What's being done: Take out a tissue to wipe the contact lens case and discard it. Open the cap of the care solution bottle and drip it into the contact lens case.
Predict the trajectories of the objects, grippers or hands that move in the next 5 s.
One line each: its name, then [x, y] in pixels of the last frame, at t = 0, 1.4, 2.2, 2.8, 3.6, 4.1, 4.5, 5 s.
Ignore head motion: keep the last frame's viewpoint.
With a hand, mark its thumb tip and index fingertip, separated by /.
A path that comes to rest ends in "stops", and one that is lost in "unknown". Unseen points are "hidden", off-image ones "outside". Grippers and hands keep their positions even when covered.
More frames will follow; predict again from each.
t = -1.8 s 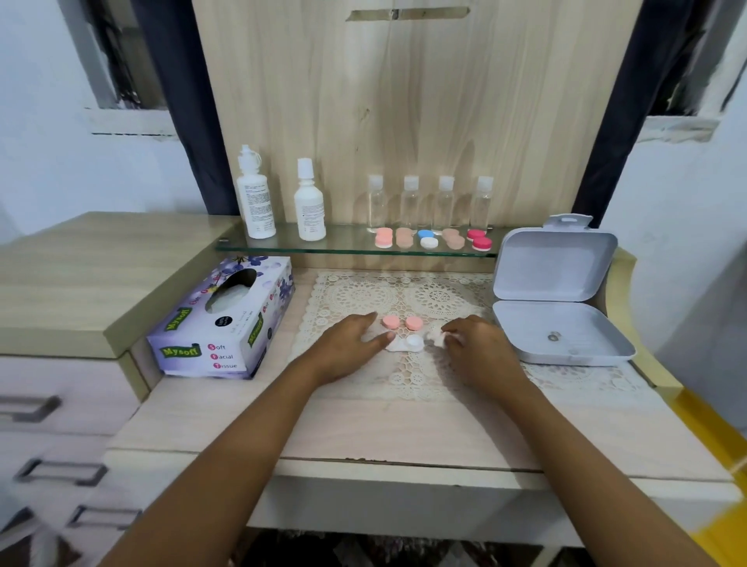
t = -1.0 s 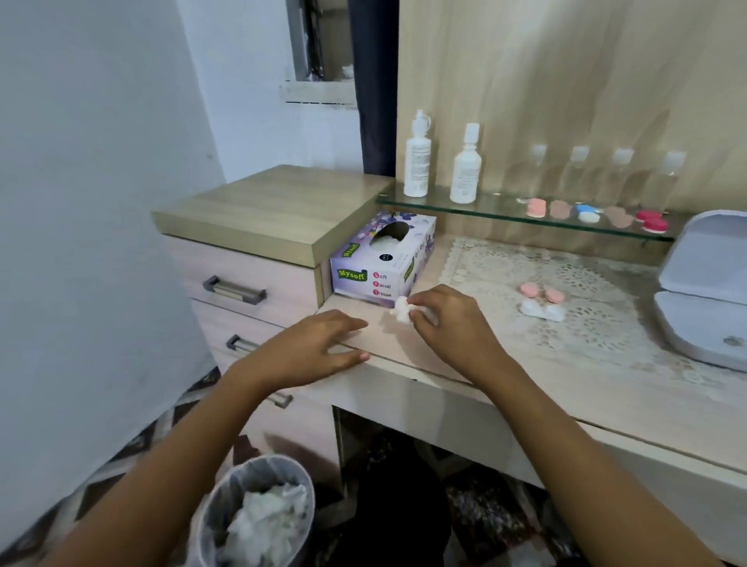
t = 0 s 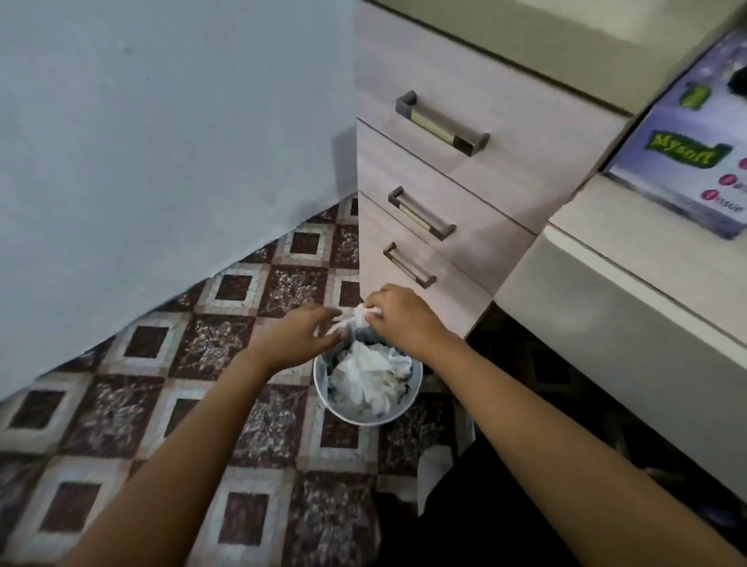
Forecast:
left hand: [344, 333]/[341, 312] [471, 202]/[465, 150] outside outside outside outside outside outside
right hand: [369, 308]/[367, 302] [510, 167]/[499, 119] outside outside outside outside outside outside

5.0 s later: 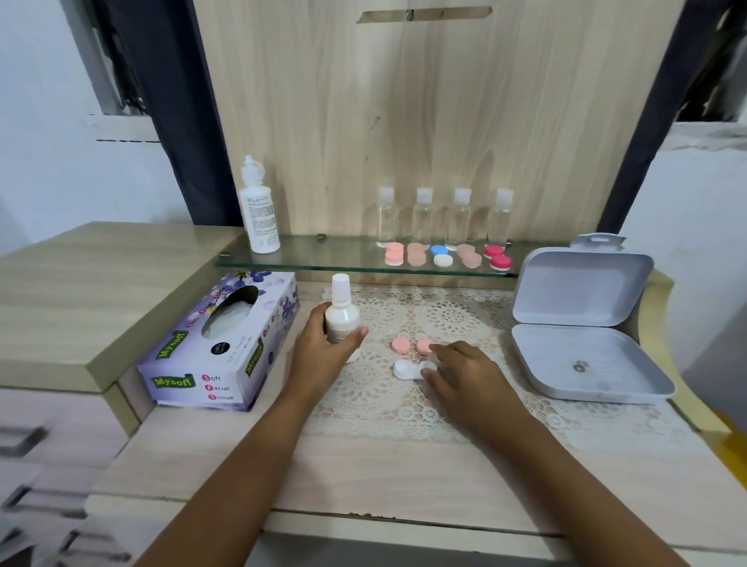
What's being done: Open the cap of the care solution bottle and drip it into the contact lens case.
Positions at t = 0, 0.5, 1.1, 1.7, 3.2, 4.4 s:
small white bottle cap: [341, 288] [341, 283] [340, 283] [339, 284] [372, 320] hidden
right hand: [423, 367]/[427, 346] [321, 287]/[342, 279] [329, 289]/[334, 261] [335, 293]/[331, 257] [380, 318]/[386, 298] [428, 370]/[426, 359]

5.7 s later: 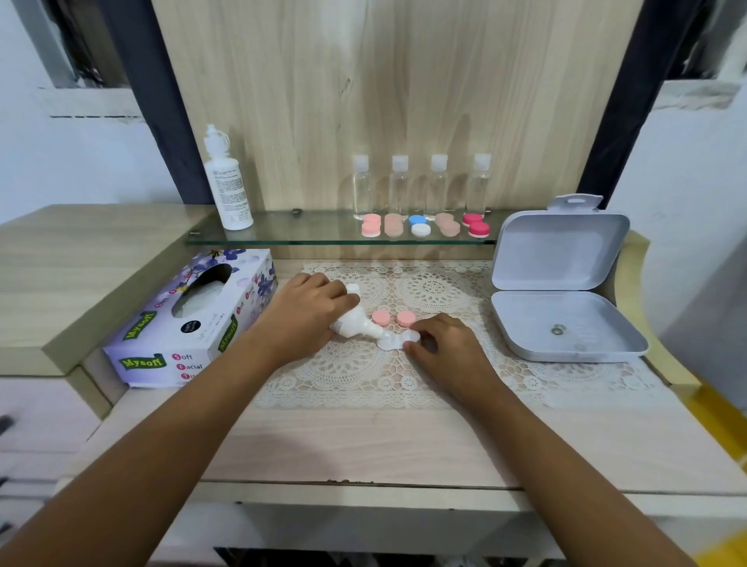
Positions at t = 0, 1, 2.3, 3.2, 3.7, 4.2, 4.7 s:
short white solution bottle: [351, 321] [353, 320] [371, 317] [371, 317] [366, 313] [323, 280] [317, 282]
left hand: [328, 343]/[347, 306] [334, 340]/[347, 299] [357, 336]/[368, 299] [349, 329]/[369, 299] [355, 334]/[361, 295] [347, 285]/[321, 267] [345, 282]/[291, 251]

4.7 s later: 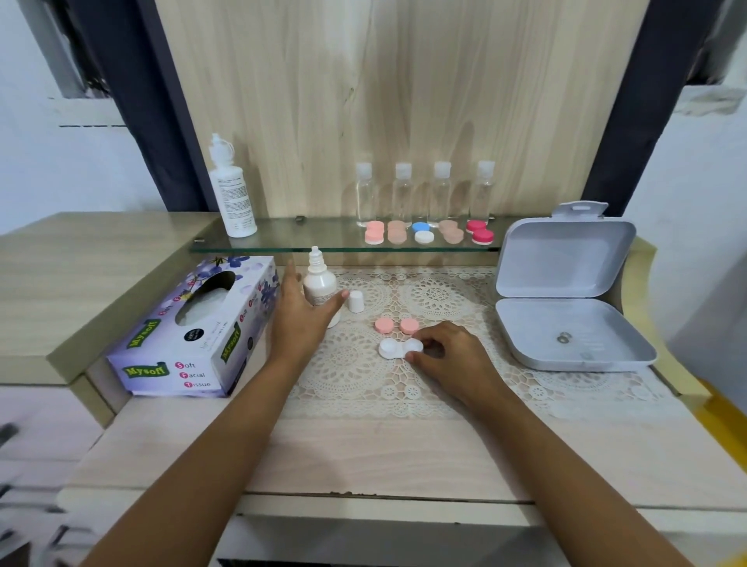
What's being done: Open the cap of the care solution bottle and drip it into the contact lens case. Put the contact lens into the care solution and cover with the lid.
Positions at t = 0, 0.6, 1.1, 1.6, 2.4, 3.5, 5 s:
pink lens case lid: [384, 325] [384, 325] [382, 323] [390, 346] stops
pink lens case lid: [410, 325] [410, 325] [410, 325] [410, 325] [410, 325] [408, 326] [412, 345]
left hand: [348, 289]/[295, 258] [369, 319]/[391, 298] [386, 326]/[388, 316] [390, 352]/[400, 334] [397, 349]/[393, 335] stops
right hand: [409, 350]/[409, 336] [409, 351]/[410, 337] [409, 350]/[408, 338] [409, 350]/[408, 336] [406, 350]/[409, 334] [412, 334]/[411, 324] [408, 346]/[408, 344]

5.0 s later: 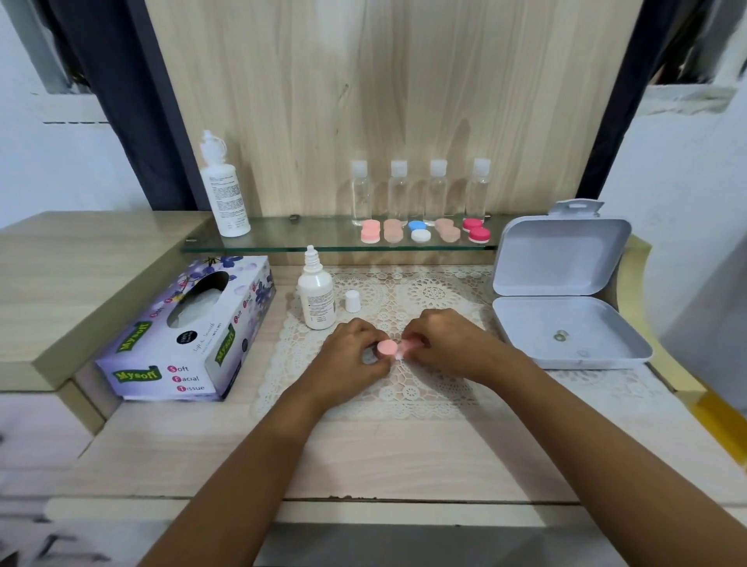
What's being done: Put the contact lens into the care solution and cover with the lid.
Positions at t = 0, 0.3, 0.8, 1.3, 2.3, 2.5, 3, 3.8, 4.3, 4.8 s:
white contact lens case: [398, 354] [398, 356] [399, 355] [399, 355] [395, 336] [378, 276] [344, 222] [348, 232] hidden hidden
pink lens case lid: [388, 346] [387, 346] [388, 347] [387, 347] [380, 329] [365, 274] hidden hidden hidden hidden
pink lens case lid: [410, 345] [410, 345] [410, 346] [411, 347] [406, 324] [385, 263] [344, 214] [348, 224] hidden hidden
left hand: [393, 354]/[394, 336] [392, 354]/[394, 335] [391, 354]/[394, 336] [391, 354]/[394, 336] [387, 334]/[387, 320] [375, 274]/[368, 266] [344, 211]/[322, 211] [344, 226]/[334, 236] [349, 222]/[337, 208] [377, 229]/[371, 231]
right hand: [405, 346]/[405, 344] [398, 348]/[408, 341] [409, 352]/[400, 335] [406, 353]/[403, 340] [427, 344]/[431, 340] [428, 341]/[430, 351] stops

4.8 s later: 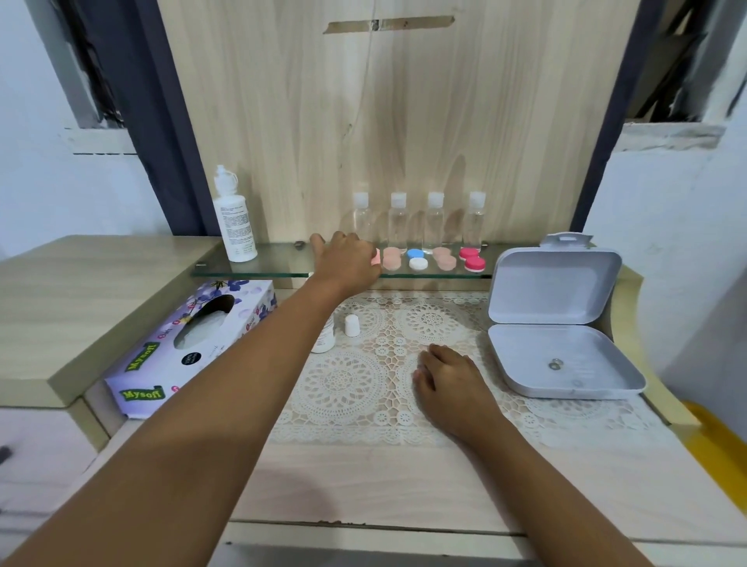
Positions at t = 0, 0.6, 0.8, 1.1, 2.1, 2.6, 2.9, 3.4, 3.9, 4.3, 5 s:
white contact lens case: [376, 258] [377, 240] [390, 296] [399, 369] [399, 378] [398, 378] [399, 379] [395, 377] stops
pink lens case lid: [375, 260] [371, 241] [379, 294] [387, 363] [387, 372] [387, 371] [387, 371] [383, 337] [390, 350] stops
pink lens case lid: [374, 242] [379, 229] [396, 282] [406, 358] [410, 372] [411, 371] [410, 371] [410, 372] [410, 372] [410, 371] [405, 377]
left hand: [376, 257]/[371, 258] [375, 243]/[373, 227] [383, 299]/[387, 275] [386, 368]/[398, 350] [398, 380]/[395, 363] [393, 381]/[381, 361] [387, 378]/[397, 354] [386, 339]/[389, 321] [380, 349]/[398, 328] [395, 380]/[390, 359] [394, 380]/[391, 366]
right hand: [425, 368]/[429, 378] [425, 369]/[428, 379] [426, 371]/[428, 380] [428, 368]/[422, 356] [404, 377]/[406, 366] [405, 379]/[405, 368] [405, 378]/[406, 369] [407, 375]/[405, 368] [407, 377]/[406, 367] [402, 374]/[404, 362] [407, 382]/[394, 370]

